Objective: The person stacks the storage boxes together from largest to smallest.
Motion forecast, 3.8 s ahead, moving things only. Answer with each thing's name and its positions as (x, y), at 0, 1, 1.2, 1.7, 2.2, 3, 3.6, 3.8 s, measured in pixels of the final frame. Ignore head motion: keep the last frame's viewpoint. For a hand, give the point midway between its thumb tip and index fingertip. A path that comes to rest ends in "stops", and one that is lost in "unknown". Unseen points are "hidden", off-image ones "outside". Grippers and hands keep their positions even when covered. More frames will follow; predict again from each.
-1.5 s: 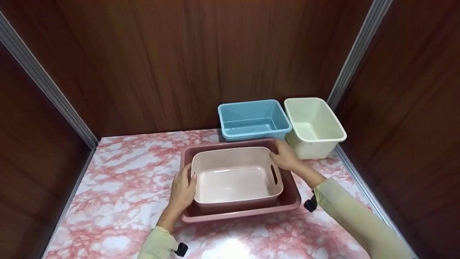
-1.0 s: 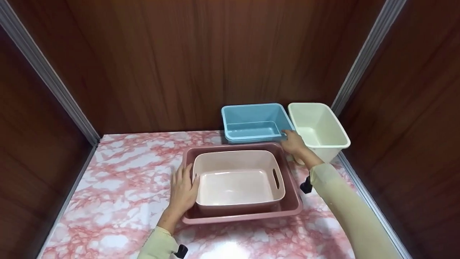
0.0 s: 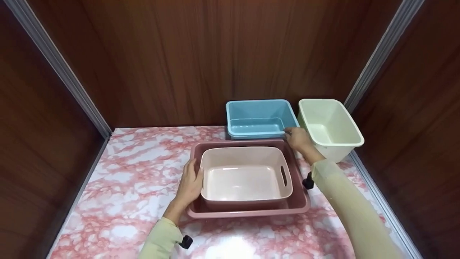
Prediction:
light blue plastic box: (262, 119) (255, 119) (254, 119) (249, 119) (245, 120) stops
left hand: (202, 161) (209, 144) (212, 140) (217, 136) (215, 135) (211, 128) (213, 123) (213, 122)
right hand: (288, 130) (282, 130) (281, 130) (276, 131) (271, 131) (280, 120) (282, 117) (276, 121)

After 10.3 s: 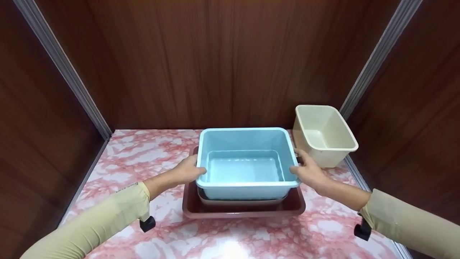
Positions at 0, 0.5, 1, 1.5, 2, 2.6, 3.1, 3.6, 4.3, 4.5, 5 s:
light blue plastic box: (247, 163) (246, 163) (245, 165) (245, 165) (244, 165) (244, 166) (244, 169) (244, 170) (245, 173) stops
left hand: (210, 162) (209, 163) (210, 166) (211, 166) (209, 166) (209, 169) (210, 170) (210, 172) stops
right hand: (295, 156) (294, 157) (293, 159) (294, 159) (293, 159) (292, 161) (291, 165) (290, 168) stops

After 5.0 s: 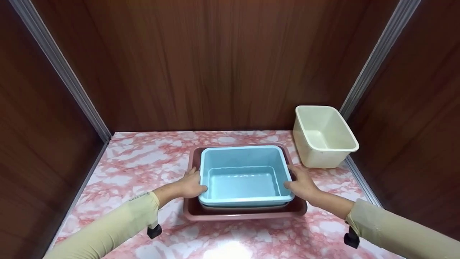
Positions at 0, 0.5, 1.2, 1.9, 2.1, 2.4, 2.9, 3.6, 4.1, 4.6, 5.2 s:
left hand: (210, 177) (208, 175) (208, 176) (209, 177) (209, 175) (209, 165) (208, 153) (201, 165) (208, 176) stops
right hand: (290, 172) (289, 173) (289, 176) (289, 176) (289, 176) (286, 171) (282, 159) (289, 159) (296, 178) (300, 184) (329, 149)

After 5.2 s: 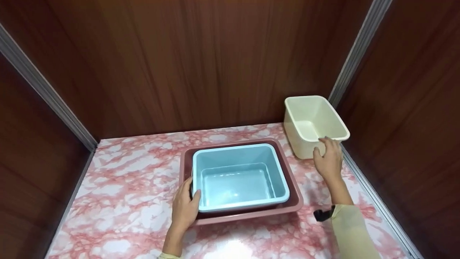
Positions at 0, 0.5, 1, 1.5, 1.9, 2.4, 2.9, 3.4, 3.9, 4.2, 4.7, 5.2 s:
cream plastic box: (316, 126) (315, 125) (315, 125) (313, 129) (313, 134) (312, 138) (314, 144) (314, 148) (316, 150) stops
right hand: (321, 140) (307, 136) (305, 135) (303, 140) (302, 145) (302, 151) (303, 158) (302, 163) (303, 168) (303, 168) (303, 170) (303, 172)

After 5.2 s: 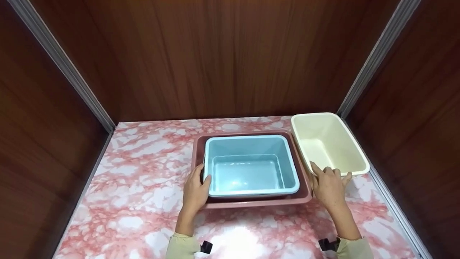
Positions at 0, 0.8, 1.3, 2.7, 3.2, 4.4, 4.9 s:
cream plastic box: (328, 147) (331, 153) (333, 157) (334, 160) stops
left hand: (211, 166) (211, 167) (211, 166) (211, 167) (210, 167) (211, 166) (214, 154)
right hand: (315, 166) (318, 173) (319, 178) (321, 183) (339, 177) (364, 188) (366, 189)

